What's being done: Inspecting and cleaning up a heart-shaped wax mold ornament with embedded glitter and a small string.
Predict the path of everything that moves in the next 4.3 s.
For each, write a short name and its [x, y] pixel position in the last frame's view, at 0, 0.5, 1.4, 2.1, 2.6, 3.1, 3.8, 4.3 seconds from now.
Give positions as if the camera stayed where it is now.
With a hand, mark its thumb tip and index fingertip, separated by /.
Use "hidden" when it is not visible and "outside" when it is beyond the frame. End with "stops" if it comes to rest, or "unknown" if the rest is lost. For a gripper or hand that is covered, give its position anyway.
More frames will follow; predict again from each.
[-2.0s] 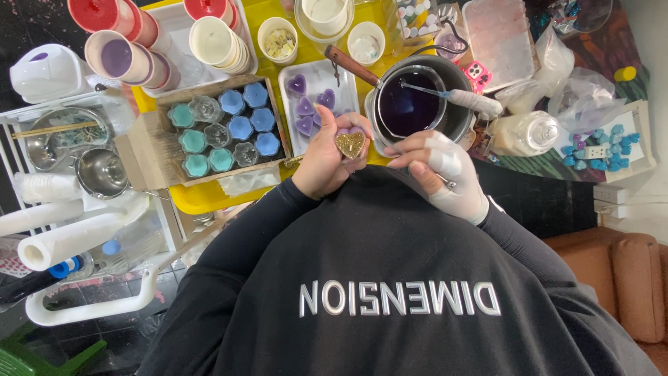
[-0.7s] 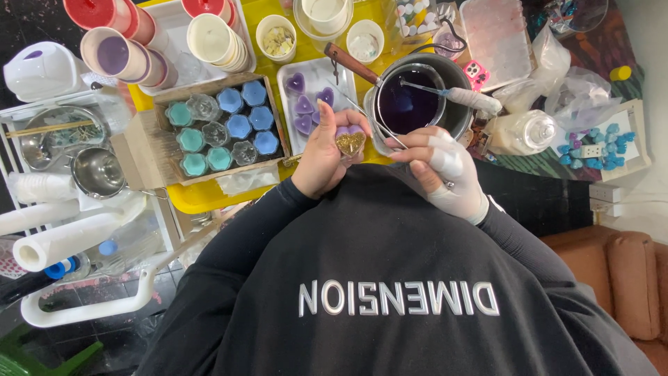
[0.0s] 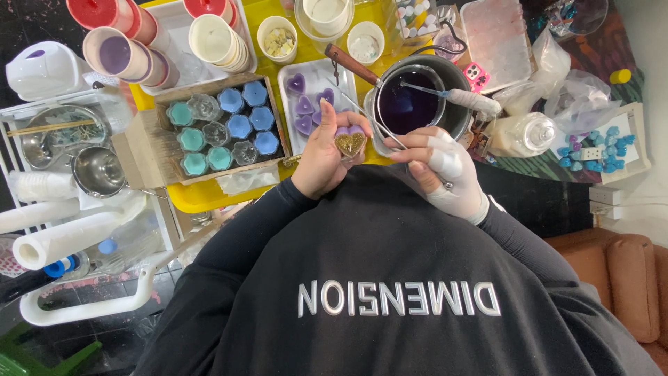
thin metal stirring rod: [387, 132] [386, 145] [382, 139] [374, 144] [373, 143] [374, 142] [400, 120] [394, 96]
left hand: [321, 103]/[366, 133] [316, 104]/[365, 133] [320, 102]/[359, 132] [330, 99]/[356, 133] [332, 101]/[357, 136] [332, 101]/[356, 136] [324, 102]/[368, 146] [344, 110]/[369, 144]
right hand: [407, 165]/[396, 157] [401, 170]/[389, 162] [396, 169]/[384, 158] [390, 173]/[379, 160] [389, 171]/[376, 156] [388, 169]/[375, 150] [413, 146]/[402, 132] [379, 166]/[391, 144]

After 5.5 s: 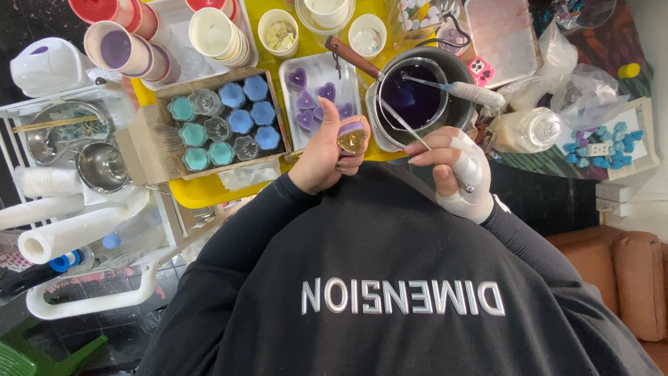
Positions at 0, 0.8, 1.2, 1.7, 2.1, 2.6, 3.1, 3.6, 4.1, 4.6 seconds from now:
purple wax heart with gold glitter: [352, 139] [352, 138] [355, 137] [354, 137] [355, 138] [355, 138] [364, 142] [376, 151] [378, 141] [355, 139]
thin metal stirring rod: [412, 133] [389, 144] [390, 143] [390, 139] [385, 141] [387, 141] [415, 101] [404, 105] [440, 84] [420, 112]
left hand: [320, 100]/[360, 142] [323, 97]/[362, 136] [325, 97]/[362, 138] [328, 98]/[363, 139] [328, 99]/[365, 139] [329, 99]/[365, 137] [351, 107]/[376, 147] [346, 113]/[393, 154] [358, 113]/[399, 126] [331, 97]/[368, 142]
right hand: [435, 171]/[420, 162] [410, 171]/[399, 169] [406, 171]/[396, 166] [407, 169]/[396, 166] [402, 173]/[393, 170] [403, 171]/[393, 168] [411, 157]/[425, 151] [375, 169]/[412, 150] [371, 177]/[420, 139] [458, 183]/[434, 161]

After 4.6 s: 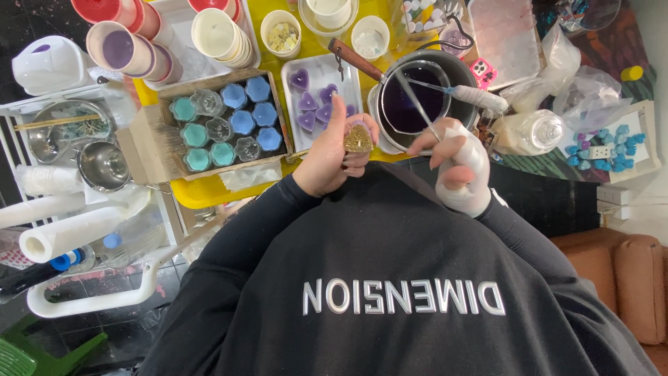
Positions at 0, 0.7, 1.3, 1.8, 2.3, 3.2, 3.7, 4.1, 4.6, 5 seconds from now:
thin metal stirring rod: [423, 113] [404, 129] [390, 143] [393, 140] [393, 124] [388, 124] [386, 132] [384, 128] [385, 139] [427, 112]
left hand: [333, 97]/[370, 142] [322, 96]/[363, 145] [323, 97]/[366, 138] [329, 96]/[366, 139] [331, 97]/[367, 140] [332, 100]/[372, 137] [325, 105]/[373, 131] [324, 105]/[372, 126] [326, 103]/[374, 124] [339, 109]/[369, 156]
right hand: [460, 184]/[436, 162] [449, 178]/[422, 173] [429, 178]/[410, 182] [428, 174]/[408, 175] [428, 174]/[411, 171] [417, 175]/[406, 172] [408, 177]/[401, 176] [411, 178]/[404, 176] [402, 176]/[400, 175] [520, 215]/[447, 167]

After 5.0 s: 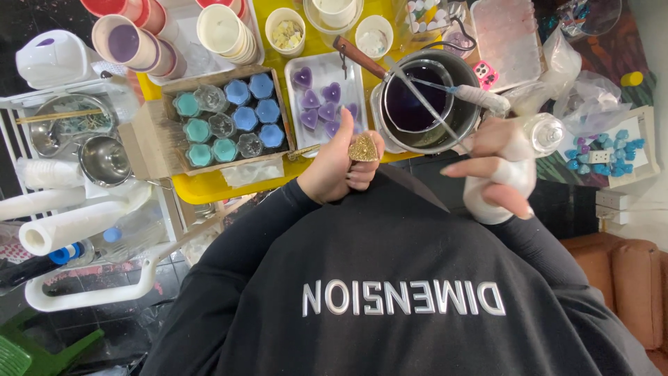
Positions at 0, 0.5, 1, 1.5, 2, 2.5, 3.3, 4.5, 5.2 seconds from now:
purple wax heart with gold glitter: [362, 148] [352, 158] [375, 147] [376, 144] [362, 144] [356, 147] [360, 135] [350, 153] [307, 142]
thin metal stirring rod: [433, 113] [399, 90] [424, 81] [438, 85] [432, 92] [431, 112] [426, 140] [459, 116] [360, 159]
left hand: [343, 108]/[373, 156] [315, 115]/[364, 167] [343, 125]/[387, 126] [382, 166]/[385, 111] [367, 165]/[372, 118] [346, 159]/[362, 127] [342, 135]/[357, 119] [341, 158]/[356, 129] [324, 154]/[311, 126]
right hand: [525, 218]/[452, 168] [374, 186]/[407, 147] [365, 172]/[407, 141] [370, 158]/[408, 139] [394, 192]/[422, 149] [449, 184]/[435, 160] [478, 179]/[427, 172] [473, 170]/[459, 144] [349, 174]/[349, 161]

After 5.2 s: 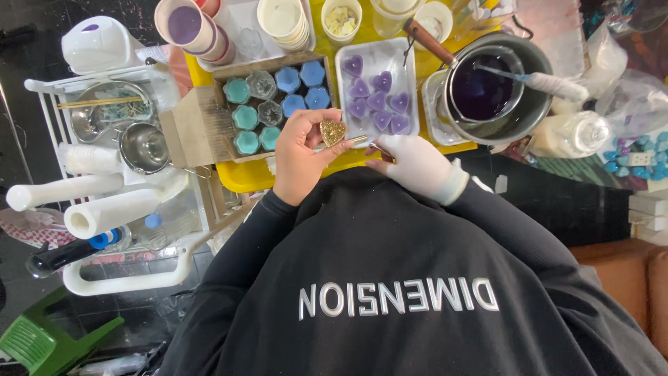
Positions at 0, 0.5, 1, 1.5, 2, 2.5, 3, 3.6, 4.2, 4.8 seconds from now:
purple wax heart with gold glitter: [332, 132] [338, 143] [342, 141] [364, 138] stops
thin metal stirring rod: [382, 151] [369, 137] [416, 136] [488, 135] [499, 133] [491, 121] [465, 125] [463, 128] [460, 128] [452, 145]
small gold glitter vial: [353, 141] [363, 143] [390, 132] [485, 143] [516, 146] [512, 149] [469, 168] [470, 167] [476, 165] [505, 164]
small white vial cap: hidden hidden hidden hidden hidden hidden hidden hidden [342, 168] [427, 150]
left hand: [348, 143]/[336, 115] [358, 165]/[339, 135] [361, 162]/[343, 132] [374, 158]/[358, 131] [373, 151]/[355, 124] [347, 148]/[340, 145] [338, 163]/[330, 156] [337, 162]/[334, 158] [343, 168]/[337, 154] [422, 158]/[430, 140]
right hand: [370, 166]/[371, 153] [363, 149]/[362, 135] [382, 140]/[389, 129] [444, 155]/[450, 137] [457, 157]/[461, 140] [450, 150]/[453, 134] [431, 154]/[431, 139] [430, 155]/[431, 142] [428, 155]/[429, 142] [424, 162]/[428, 142]

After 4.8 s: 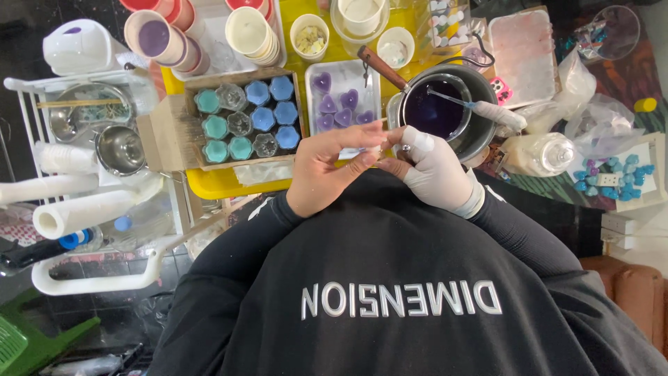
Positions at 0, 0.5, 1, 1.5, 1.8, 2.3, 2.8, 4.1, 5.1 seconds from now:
thin metal stirring rod: [405, 147] [409, 163] [401, 168] [403, 158] [403, 156] [409, 160] [490, 146] [505, 149] [503, 149]
small gold glitter vial: [384, 153] [383, 159] [384, 160] [387, 162] [389, 162] [412, 133] [441, 97] hidden hidden
small white vial cap: [376, 150] hidden hidden hidden [387, 160] hidden hidden hidden hidden
left hand: [372, 158]/[378, 142] [374, 164]/[377, 149] [372, 165]/[379, 154] [386, 169]/[395, 146] [390, 168]/[393, 147] [398, 186]/[413, 163] [427, 99]/[441, 79] [448, 28]/[451, 23] [441, 24]/[441, 26]
right hand: [379, 163]/[383, 145] [387, 164]/[393, 151] [386, 168]/[381, 157] [387, 163]/[387, 154] [392, 166]/[382, 164] [392, 173]/[397, 184] [467, 173]/[458, 128] [484, 154]/[475, 140] [482, 153]/[474, 140]

